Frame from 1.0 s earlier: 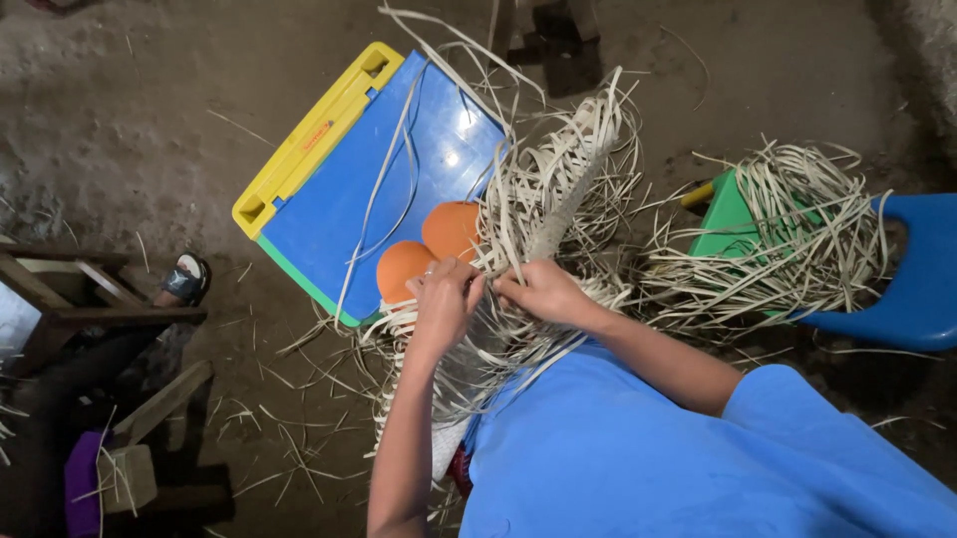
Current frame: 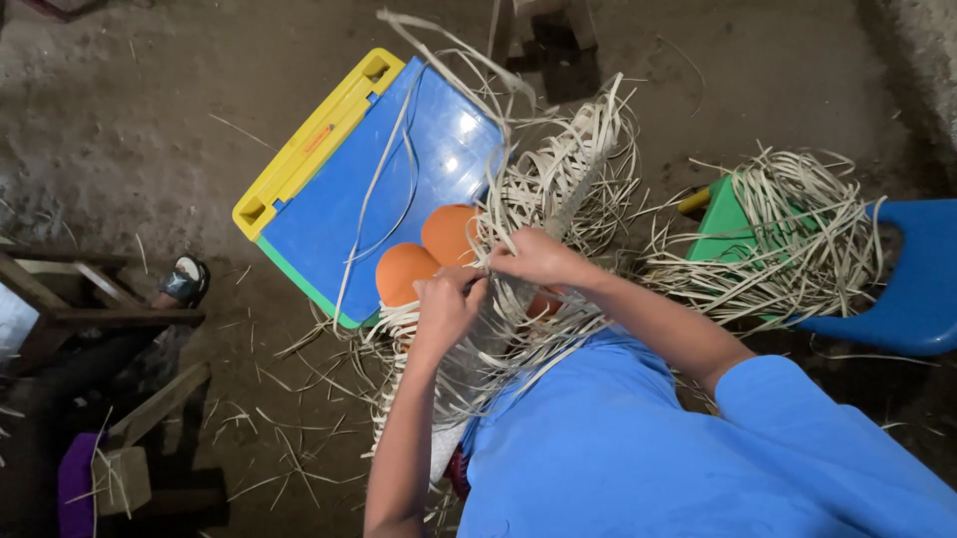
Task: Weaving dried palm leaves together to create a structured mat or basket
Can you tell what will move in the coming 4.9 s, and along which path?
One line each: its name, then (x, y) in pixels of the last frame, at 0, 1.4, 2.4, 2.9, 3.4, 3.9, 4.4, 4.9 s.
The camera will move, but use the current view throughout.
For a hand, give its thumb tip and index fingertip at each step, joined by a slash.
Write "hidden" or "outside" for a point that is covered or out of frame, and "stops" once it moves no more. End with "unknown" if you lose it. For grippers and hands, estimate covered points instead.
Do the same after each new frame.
right hand: (493, 266)/(503, 280) (501, 291)/(500, 290) (489, 250)/(505, 251) (504, 302)/(513, 301) (523, 277)/(522, 272) (514, 335)/(506, 328) (501, 297)/(518, 313) (511, 243)/(512, 260)

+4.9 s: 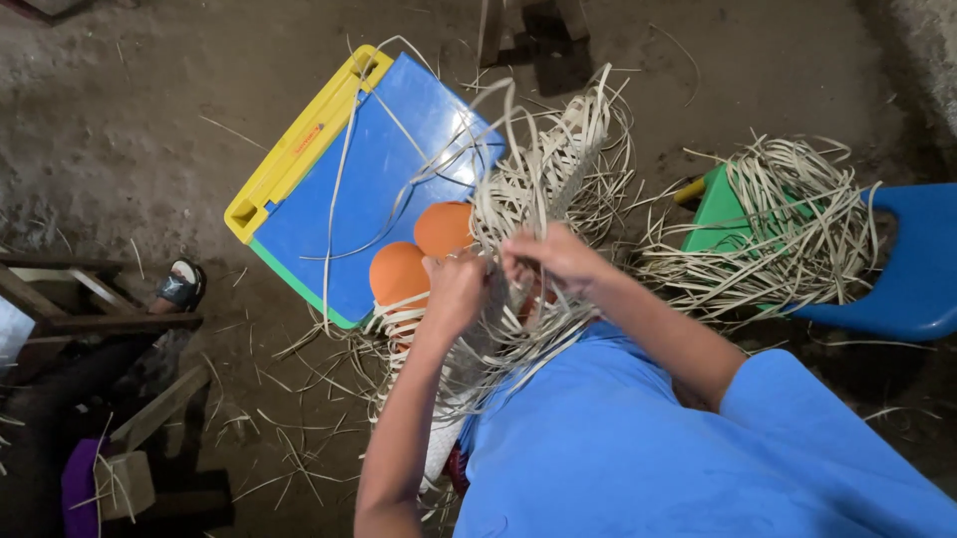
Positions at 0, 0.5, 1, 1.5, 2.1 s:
right hand: (505, 241)/(506, 257) (496, 258)/(512, 269) (506, 292)/(509, 285) (523, 270)/(515, 249) (510, 288)/(517, 305)

